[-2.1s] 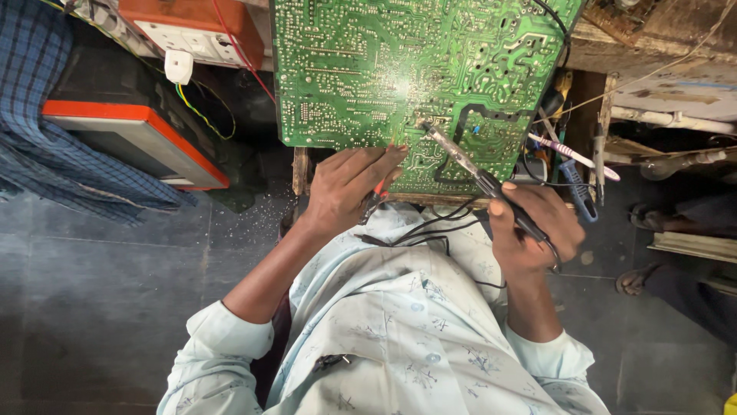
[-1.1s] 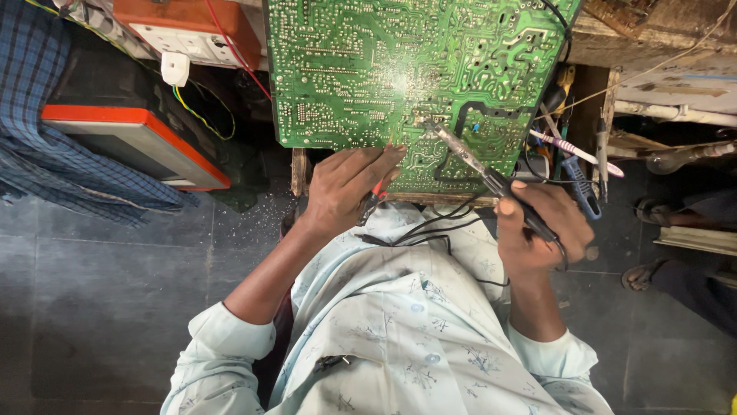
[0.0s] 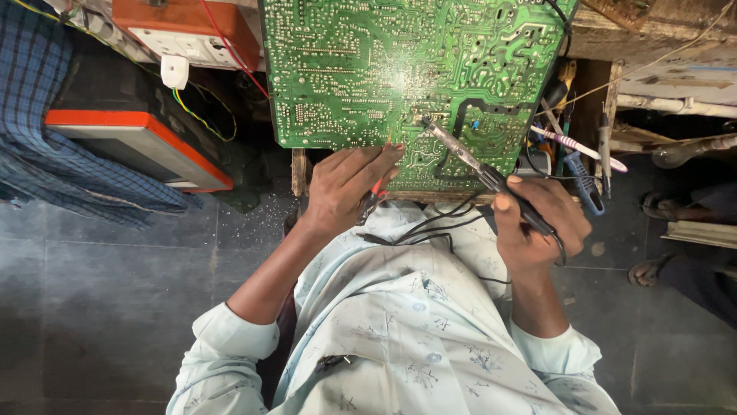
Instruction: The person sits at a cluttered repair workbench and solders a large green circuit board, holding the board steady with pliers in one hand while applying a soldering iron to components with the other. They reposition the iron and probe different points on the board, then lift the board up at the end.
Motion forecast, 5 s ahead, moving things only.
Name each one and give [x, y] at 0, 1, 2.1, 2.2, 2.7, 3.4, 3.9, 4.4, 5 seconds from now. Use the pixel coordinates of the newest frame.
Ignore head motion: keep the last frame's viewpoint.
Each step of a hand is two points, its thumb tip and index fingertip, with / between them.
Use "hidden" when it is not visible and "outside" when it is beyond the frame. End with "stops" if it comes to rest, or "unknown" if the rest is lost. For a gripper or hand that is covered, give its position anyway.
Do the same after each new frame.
black-handled soldering iron: [489, 176] [492, 177] [586, 150] [649, 132] outside outside outside outside outside
right hand: [500, 193]/[516, 179] [503, 191]/[518, 180] [616, 183]/[629, 163] [669, 172]/[688, 157] outside outside outside outside outside

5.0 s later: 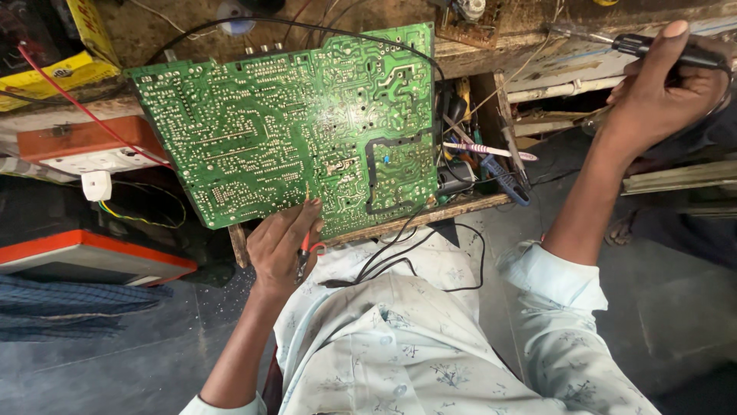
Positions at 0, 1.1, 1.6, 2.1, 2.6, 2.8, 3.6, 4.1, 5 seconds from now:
black-handled soldering iron: [631, 45] [648, 22] [484, 132] [428, 116] [423, 119] [425, 120] [428, 134] [429, 160] [425, 161]
small red-handled pliers: [306, 241] [309, 242] [316, 238] [315, 239] [316, 240] [317, 240] [320, 243] [328, 252] [332, 251]
left hand: [319, 219]/[315, 202] [323, 222]/[318, 202] [330, 221]/[321, 199] [329, 223]/[321, 200] [330, 223]/[322, 198] [328, 223]/[322, 199] [322, 226]/[325, 201] [330, 237]/[336, 215] [332, 238]/[342, 216]
right hand: [678, 34]/[653, 64] [675, 24]/[653, 52] [534, 95]/[536, 113] [458, 74]/[470, 106] [453, 83]/[460, 107] [454, 84]/[461, 108] [460, 111]/[463, 120] [458, 161]/[462, 148] [452, 173]/[455, 151]

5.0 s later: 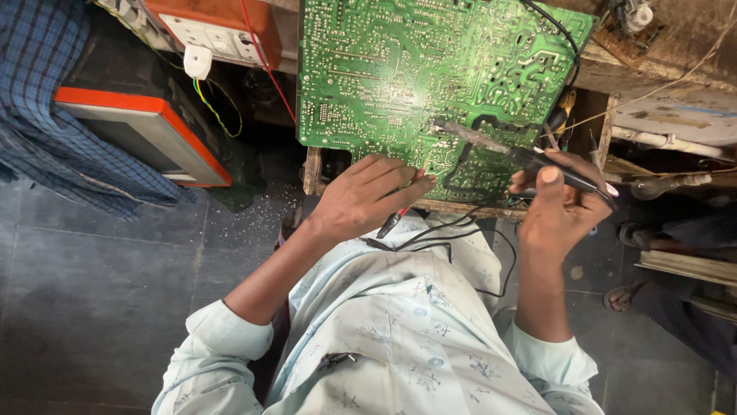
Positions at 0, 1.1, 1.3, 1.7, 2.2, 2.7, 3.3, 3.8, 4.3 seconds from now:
black-handled soldering iron: [523, 156] [524, 153] [522, 154] [526, 150] [527, 143] [538, 129] [526, 141] stops
right hand: [550, 175]/[555, 156] [556, 168]/[557, 154] [555, 166]/[556, 153] [559, 160]/[557, 149] [559, 150]/[561, 140] [583, 129]/[574, 130] [568, 140]/[559, 149] stops

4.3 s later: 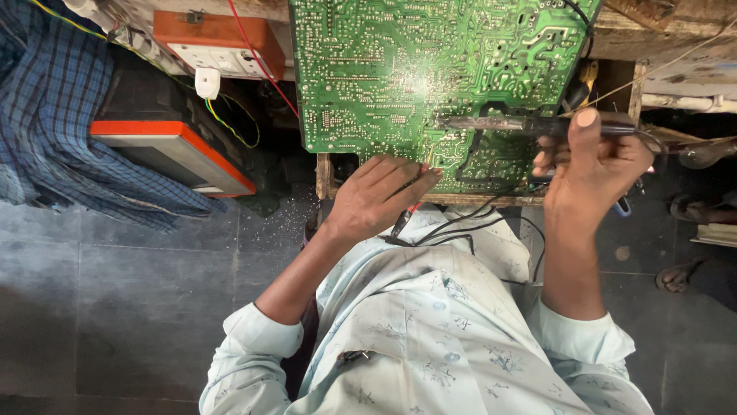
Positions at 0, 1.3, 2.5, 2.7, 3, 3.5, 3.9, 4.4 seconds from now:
black-handled soldering iron: [542, 124] [541, 123] [535, 140] [548, 151] [530, 153] [545, 158] [533, 157] [541, 158]
right hand: [589, 114]/[578, 128] [594, 113]/[583, 129] [565, 133]/[569, 134] [579, 148]/[585, 146] [559, 155]/[566, 148] [574, 162]/[579, 156] [559, 165]/[568, 156] [572, 169]/[579, 156]

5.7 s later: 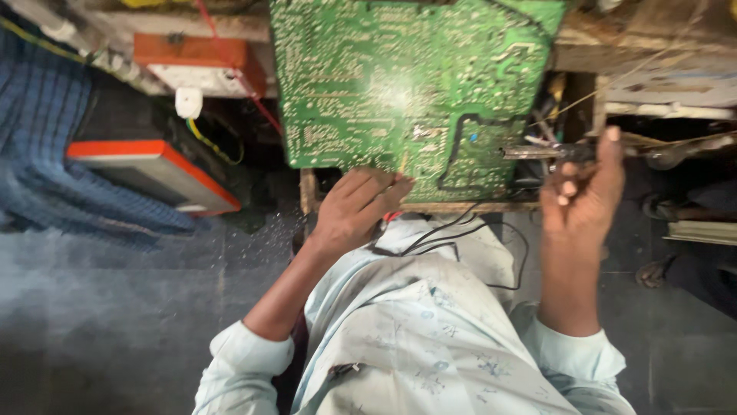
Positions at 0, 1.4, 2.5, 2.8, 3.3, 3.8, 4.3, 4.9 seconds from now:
black-handled soldering iron: [569, 152] [560, 183] [502, 181] [495, 180] [496, 176] [498, 172] [501, 165] [551, 157]
small red-handled pliers: [386, 211] [360, 196] stops
left hand: [397, 206]/[409, 183] [374, 177]/[378, 161] [377, 175]/[377, 159] [377, 177]/[381, 158] [384, 180]/[385, 158] [387, 182]/[386, 159] [384, 184]/[384, 159] [381, 184]/[384, 159]
right hand: [618, 137]/[592, 157] [602, 203]/[586, 186] [537, 193]/[527, 188] [526, 191]/[520, 185] [529, 185]/[524, 180] [533, 182]/[530, 177] [539, 168]/[525, 164] [585, 155]/[571, 156]

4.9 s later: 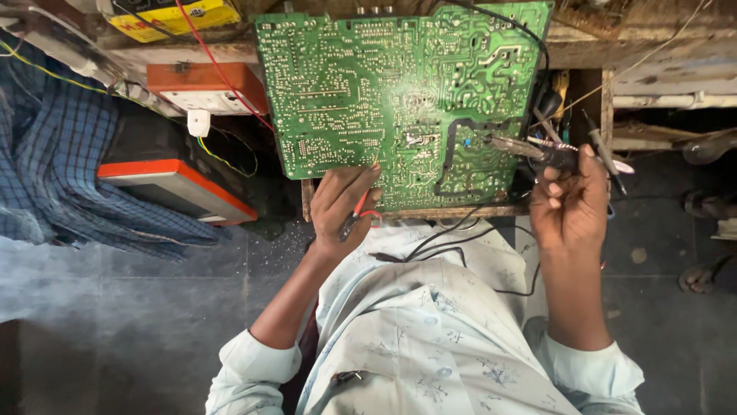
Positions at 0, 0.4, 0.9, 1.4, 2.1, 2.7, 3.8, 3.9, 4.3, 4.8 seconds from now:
black-handled soldering iron: [555, 157] [555, 151] [557, 150] [558, 147] [544, 141] [531, 149] [531, 151] [529, 151] [529, 155] [534, 152]
small red-handled pliers: [360, 203] [364, 201] [363, 202] [363, 200] [361, 198] [361, 198] [366, 202] [365, 202] [365, 201] [385, 226]
left hand: [376, 192]/[375, 168] [383, 191]/[378, 167] [385, 196]/[377, 167] [385, 197]/[375, 166] [381, 195]/[371, 164] [382, 194]/[372, 166] [384, 192]/[377, 167] [384, 195]/[376, 167] [385, 196]/[376, 170] [400, 202]/[402, 186]
right hand: [592, 153]/[577, 155] [597, 148]/[584, 149] [611, 148]/[585, 158] [607, 148]/[581, 161] [594, 139]/[571, 154] [575, 152]/[550, 160] [576, 154]/[549, 162] [575, 154]/[548, 161] [573, 154]/[546, 160] [578, 153]/[554, 164]

